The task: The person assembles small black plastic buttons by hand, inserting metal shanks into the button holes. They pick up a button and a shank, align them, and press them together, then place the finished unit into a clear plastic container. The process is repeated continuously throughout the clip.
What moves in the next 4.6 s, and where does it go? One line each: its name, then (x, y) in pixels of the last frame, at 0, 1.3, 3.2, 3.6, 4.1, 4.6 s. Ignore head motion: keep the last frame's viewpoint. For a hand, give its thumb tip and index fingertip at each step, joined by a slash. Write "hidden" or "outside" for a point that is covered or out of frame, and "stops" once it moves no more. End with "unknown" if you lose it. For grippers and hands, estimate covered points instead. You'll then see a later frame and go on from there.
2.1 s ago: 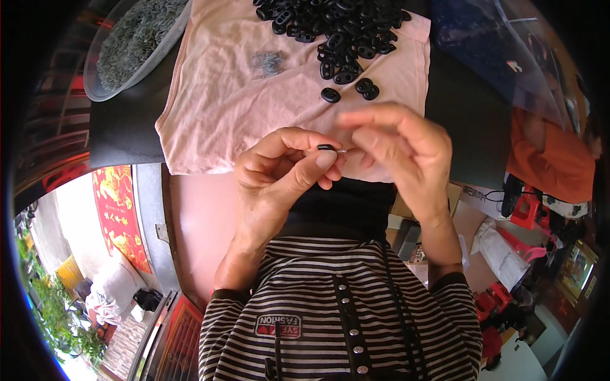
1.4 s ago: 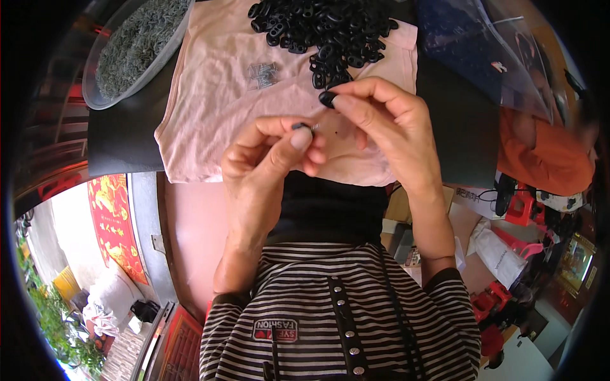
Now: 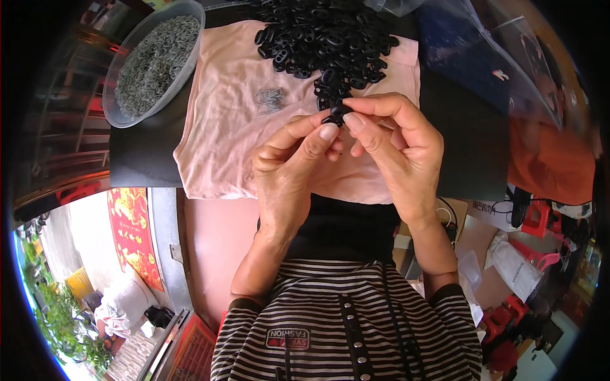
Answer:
black plastic button insert with spring: (331, 120) (360, 144) hidden hidden hidden hidden
black oval button shell: (341, 112) (363, 135) hidden hidden hidden hidden
black plastic button insert: hidden hidden (336, 110) (346, 136) (352, 146) (345, 141)
left hand: (326, 130)/(329, 112) (350, 156)/(345, 123) (334, 122)/(334, 109) (341, 147)/(341, 134) (343, 157)/(346, 139) (338, 153)/(341, 134)
right hand: (355, 121)/(352, 104) (370, 158)/(371, 126) (556, 78)/(553, 68) (310, 85)/(308, 81) (294, 93)/(297, 86) (289, 91)/(294, 85)

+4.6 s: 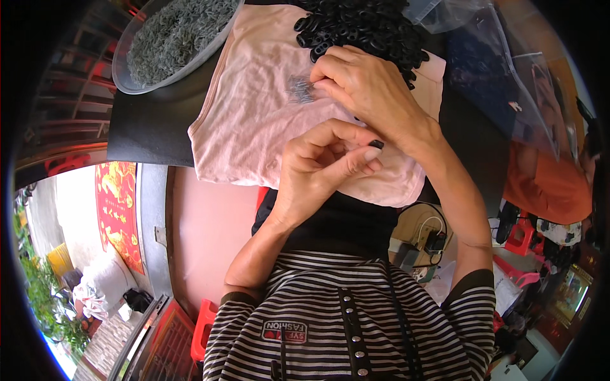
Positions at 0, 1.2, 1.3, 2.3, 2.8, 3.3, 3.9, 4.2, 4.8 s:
black plastic button insert: (376, 144) (371, 118) (371, 118) (371, 146) (367, 152) (359, 139) (366, 161) (370, 180) (372, 189)
small metal spring: hidden (380, 122) (381, 122) (382, 151) (379, 154) (371, 143) (379, 165) (378, 185) (383, 195)
black oval button shell: hidden hidden hidden hidden hidden (380, 100) (387, 136) (387, 136) (374, 134)
left hand: (369, 154)/(373, 136) (365, 125)/(373, 121) (366, 125)/(373, 121) (370, 152)/(371, 145) (363, 164)/(366, 149) (358, 147)/(358, 138) (364, 166)/(364, 159) (367, 186)/(368, 176) (373, 198)/(374, 186)
right hand: (324, 84)/(329, 79) (393, 124)/(385, 110) (393, 125)/(386, 111) (395, 155)/(392, 143) (372, 108)/(363, 97) (384, 113)/(387, 103) (387, 169)/(392, 158) (382, 193)/(386, 180) (380, 141)/(386, 131)

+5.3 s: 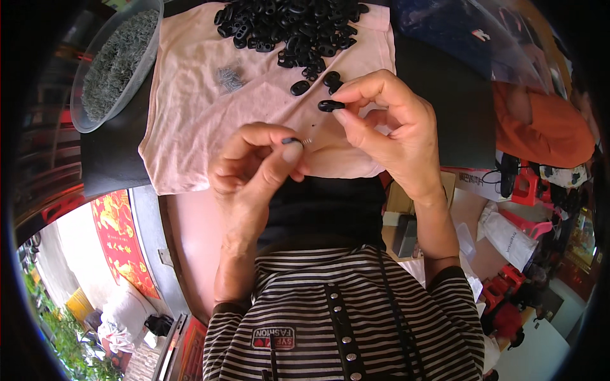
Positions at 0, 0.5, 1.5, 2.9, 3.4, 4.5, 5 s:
black plastic button insert: (291, 141) (299, 108) (311, 107) (314, 108) (334, 102) (337, 117) (337, 106)
small metal spring: (306, 142) (313, 109) hidden hidden hidden hidden hidden
black oval button shell: (331, 106) (326, 103) (337, 101) (327, 108) (351, 108) (345, 110) (355, 98)
left hand: (295, 148)/(293, 138) (298, 115)/(304, 106) (310, 114)/(311, 106) (302, 115)/(315, 109) (317, 118)/(331, 110) (326, 129)/(320, 89) (332, 116)/(325, 98)
right hand: (340, 117)/(341, 100) (345, 110)/(337, 86) (352, 109)/(340, 83) (340, 115)/(331, 88) (343, 129)/(357, 94) (356, 128)/(360, 102) (367, 108)/(360, 86)

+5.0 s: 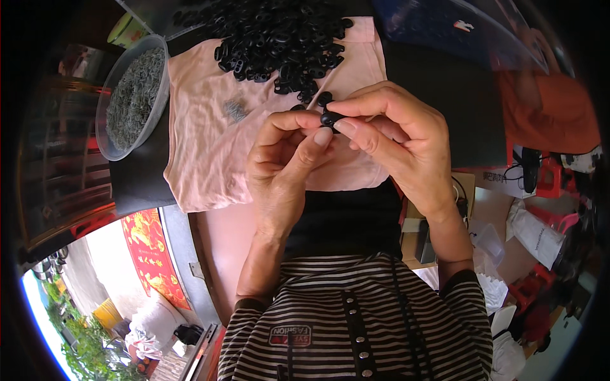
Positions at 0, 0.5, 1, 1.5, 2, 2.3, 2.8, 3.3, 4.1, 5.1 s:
black plastic button insert: (326, 126) (324, 129) (317, 127) (319, 130) (320, 118) (325, 118) (339, 135) (327, 136) (325, 132) hidden
black oval button shell: (333, 119) (331, 116) (327, 113) (322, 124) (329, 120) (335, 123) (339, 128) (329, 131) (325, 128) hidden
left hand: (322, 136)/(315, 121) (319, 136)/(318, 123) (313, 135)/(311, 123) (313, 138)/(313, 126) (307, 127)/(314, 119) (309, 127)/(317, 122) (325, 145)/(321, 116) (321, 147)/(317, 129) (314, 142)/(311, 120) (242, 123)/(257, 93)
right hand: (350, 125)/(340, 106) (349, 119)/(341, 103) (345, 118)/(335, 102) (341, 129)/(337, 117) (336, 139)/(336, 109) (342, 137)/(340, 110) (349, 144)/(349, 115) (337, 148)/(336, 126) (335, 140)/(333, 116) outside

